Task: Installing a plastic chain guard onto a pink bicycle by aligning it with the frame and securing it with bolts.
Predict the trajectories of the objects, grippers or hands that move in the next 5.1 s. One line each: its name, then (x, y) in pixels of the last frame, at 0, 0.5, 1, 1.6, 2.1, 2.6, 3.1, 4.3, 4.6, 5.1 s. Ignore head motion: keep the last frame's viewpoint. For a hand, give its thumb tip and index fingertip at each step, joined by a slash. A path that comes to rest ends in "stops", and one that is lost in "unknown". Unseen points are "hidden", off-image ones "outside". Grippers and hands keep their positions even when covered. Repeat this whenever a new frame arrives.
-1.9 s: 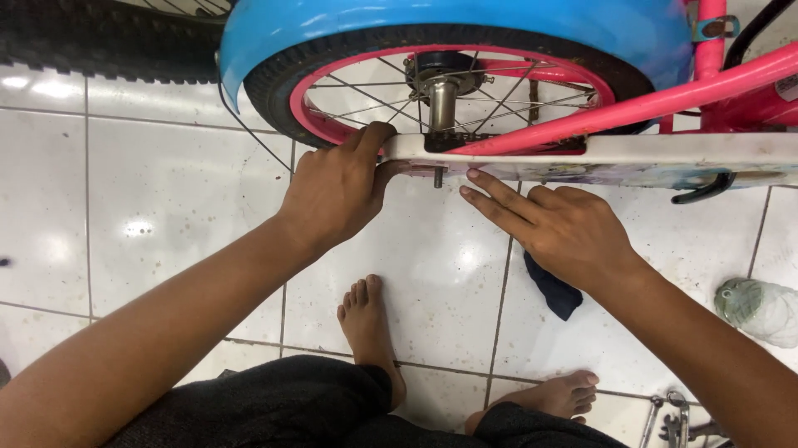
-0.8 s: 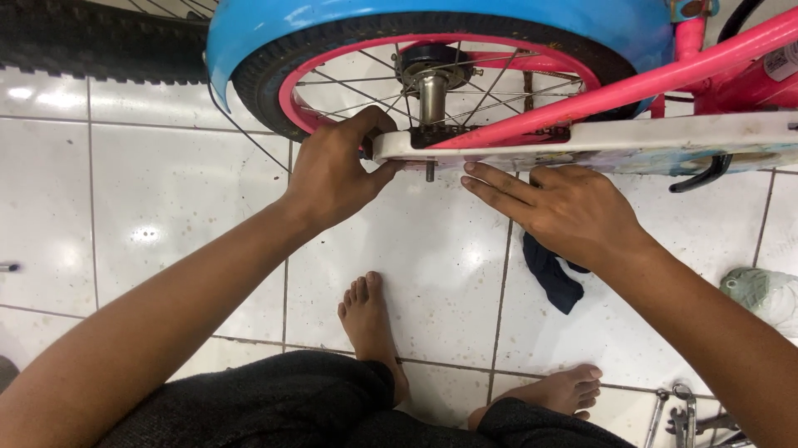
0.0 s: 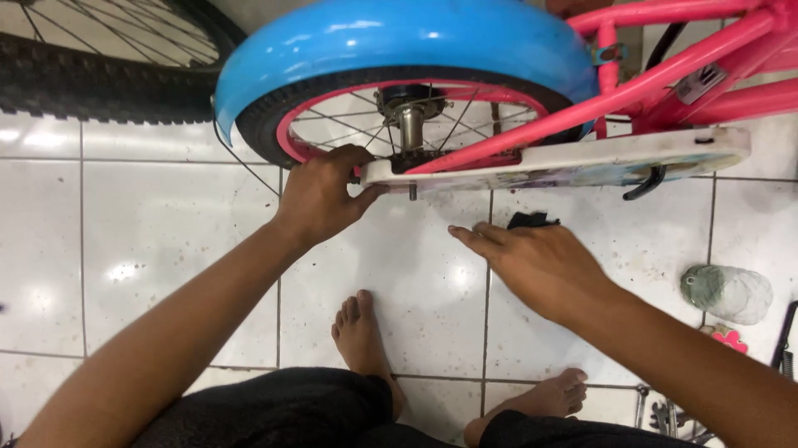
small silver metal fastener: (480, 234) hidden hidden (458, 196) (453, 189) (456, 196) hidden (461, 204) hidden hidden
dark bicycle chain: (500, 156) (500, 156) (500, 156) (442, 162) (436, 162) (432, 161) (429, 161) (431, 162) (430, 160) (397, 159)
left hand: (373, 190)/(370, 166) (372, 187)/(369, 149) (365, 166)/(375, 157) (358, 155)/(374, 149) (376, 153)/(388, 123) (373, 151)/(387, 129) (371, 157)/(370, 136) (351, 163)/(349, 169) (345, 166)/(357, 164) (357, 166)/(345, 166)
right hand: (496, 251)/(455, 229) (474, 189)/(468, 172) (481, 177)/(474, 160) (466, 171)/(457, 189) (452, 162)/(435, 148) (456, 169)/(468, 204) (433, 194)/(454, 184) (459, 191)/(468, 169) (486, 191)/(486, 165) (636, 222)/(641, 205)

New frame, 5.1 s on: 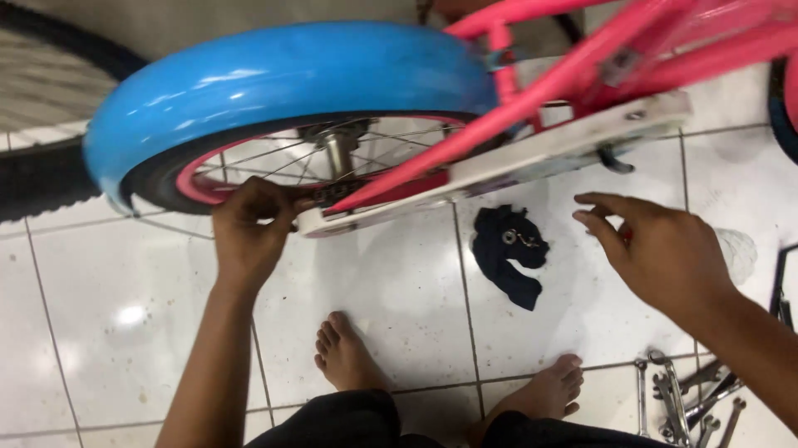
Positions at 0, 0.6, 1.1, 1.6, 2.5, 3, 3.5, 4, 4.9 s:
white printed plastic chain guard: (499, 165) (499, 165) (499, 165) (531, 189) (532, 200) (547, 203) (542, 198) (531, 191) (512, 178)
black crank arm: (612, 161) (609, 167) (607, 165) (636, 167) (604, 150) (600, 156) (582, 166) (605, 169) (605, 169)
dark bicycle chain: (343, 190) (353, 185) (361, 181) (495, 155) (507, 147) (464, 157) stops
left hand: (301, 206)/(287, 210) (304, 198)/(307, 189) (298, 205)/(302, 191) (309, 209)/(305, 190) (325, 202)/(327, 195) (456, 296)/(463, 248) (453, 259)/(472, 253) (414, 272)/(427, 257) (371, 236)/(377, 233)
right hand: (587, 221)/(591, 201) (634, 184)/(652, 160) (647, 167)/(665, 160) (642, 172)/(647, 159) (626, 187)/(640, 177) (630, 193)/(644, 179) (643, 187)/(641, 174) (654, 180)/(712, 124) (655, 160)/(671, 123)

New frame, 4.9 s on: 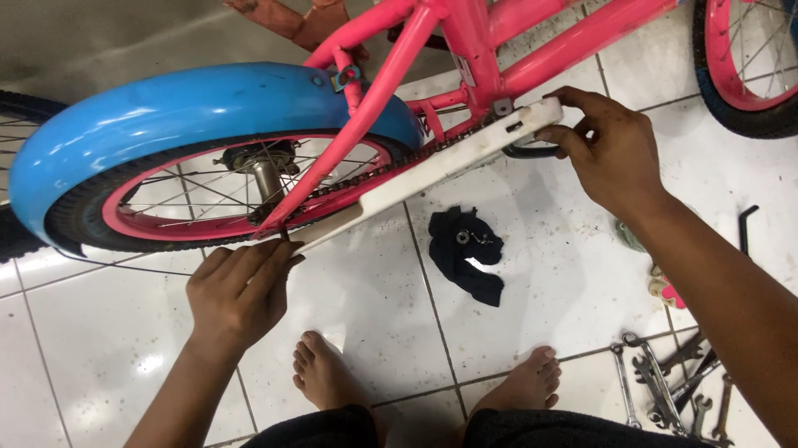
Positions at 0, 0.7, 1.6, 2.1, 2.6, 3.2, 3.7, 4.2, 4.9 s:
white printed plastic chain guard: (424, 174) (420, 173) (421, 175) (397, 174) (399, 172) (397, 174) (399, 168) (401, 159) (383, 167)
left hand: (288, 247)/(288, 243) (289, 249)/(283, 248) (287, 247)/(277, 243) (263, 235)/(248, 221) (266, 236)/(243, 218) (258, 254)/(236, 223) (261, 256)/(235, 221) (277, 256)/(246, 222) (269, 242)/(233, 214)
right hand: (547, 134)/(551, 97) (545, 134)/(548, 95) (549, 133)/(564, 102) (544, 125)/(557, 84) (541, 126)/(560, 89) (544, 123)/(565, 80) (544, 114)/(560, 75) (501, 130)/(527, 85) (517, 117)/(530, 89)

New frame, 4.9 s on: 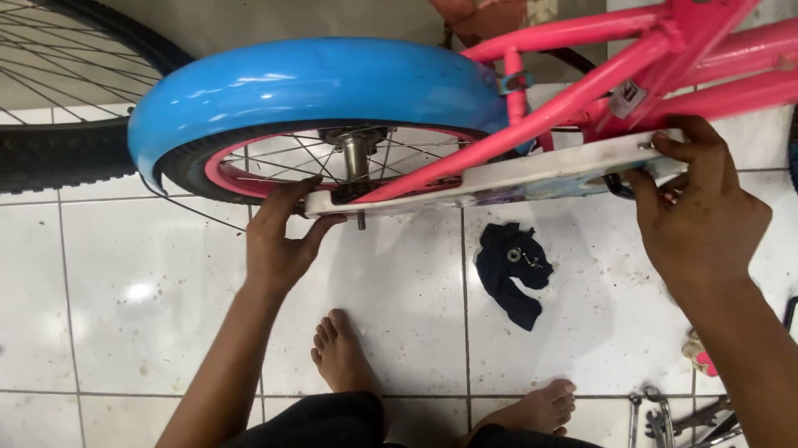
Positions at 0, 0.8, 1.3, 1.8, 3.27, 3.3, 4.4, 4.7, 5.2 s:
white printed plastic chain guard: (505, 183) (516, 184) (521, 181) (516, 182) (525, 194) (525, 194) (525, 194) (525, 194) (540, 200)
left hand: (341, 218)/(317, 181) (342, 218)/(316, 195) (341, 213)/(313, 197) (341, 213)/(311, 190) (313, 268)/(292, 257) (312, 279)/(293, 268) (476, 317)/(458, 301) (512, 287)/(505, 271) (596, 217)/(620, 174)
right hand: (640, 166)/(677, 146) (642, 174)/(665, 148) (648, 179)/(675, 145) (540, 213)/(531, 172) (406, 302)/(390, 255) (404, 305)/(387, 259) (516, 297)/(513, 287) (553, 291)/(545, 280) (617, 281)/(616, 249)

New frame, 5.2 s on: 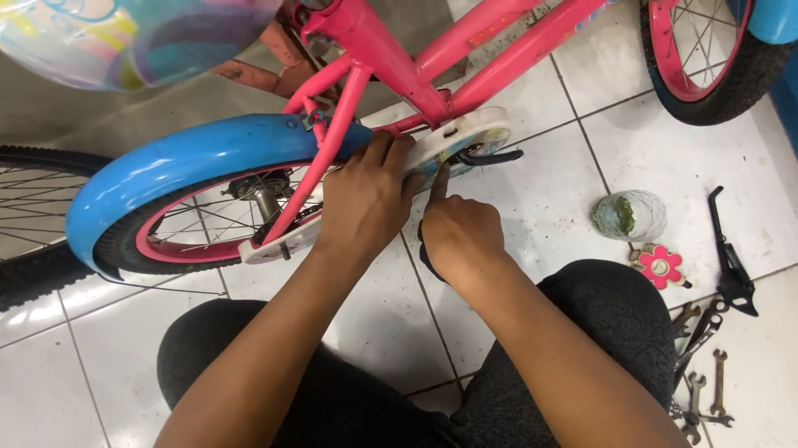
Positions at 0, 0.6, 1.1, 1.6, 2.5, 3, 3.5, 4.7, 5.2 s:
white printed plastic chain guard: (387, 180) (385, 183) (381, 180) (367, 182) (331, 184) (345, 177) (362, 181) stops
left hand: (410, 179)/(407, 142) (408, 178)/(404, 138) (396, 198)/(394, 150) (375, 284)/(364, 251) (212, 255)/(237, 236) (217, 265)/(238, 258) (267, 310)/(276, 321) (183, 308)/(197, 291) (230, 292)/(203, 298)
right hand: (446, 221)/(448, 197) (442, 213)/(443, 222) (429, 220)/(435, 196) (400, 236)/(390, 222) (269, 291)/(271, 240) (269, 302)/(272, 247) (299, 299)/(301, 258) (284, 290)/(286, 250) (271, 278)/(278, 245)

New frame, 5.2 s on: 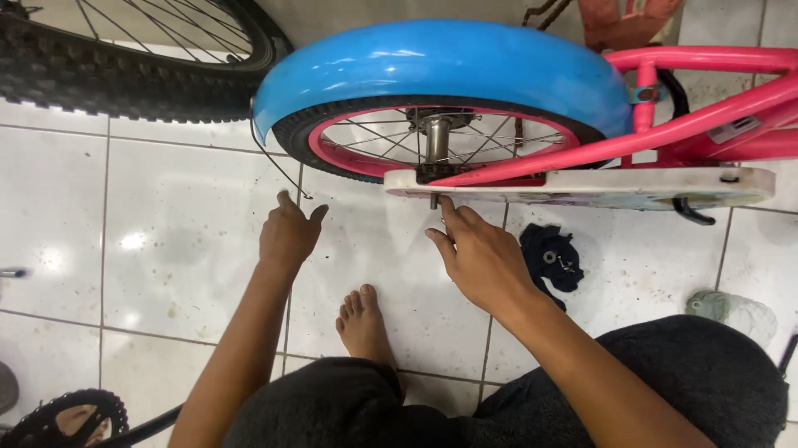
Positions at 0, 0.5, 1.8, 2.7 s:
thin wire fender stay: (279, 168) (302, 184) (340, 173) (339, 171)
left hand: (321, 210)/(286, 202) (374, 234)/(379, 235) (434, 207)/(429, 213) (435, 201)/(421, 207)
right hand: (437, 231)/(444, 198) (436, 228)/(446, 197) (453, 213)/(449, 207) (458, 208)/(451, 205)

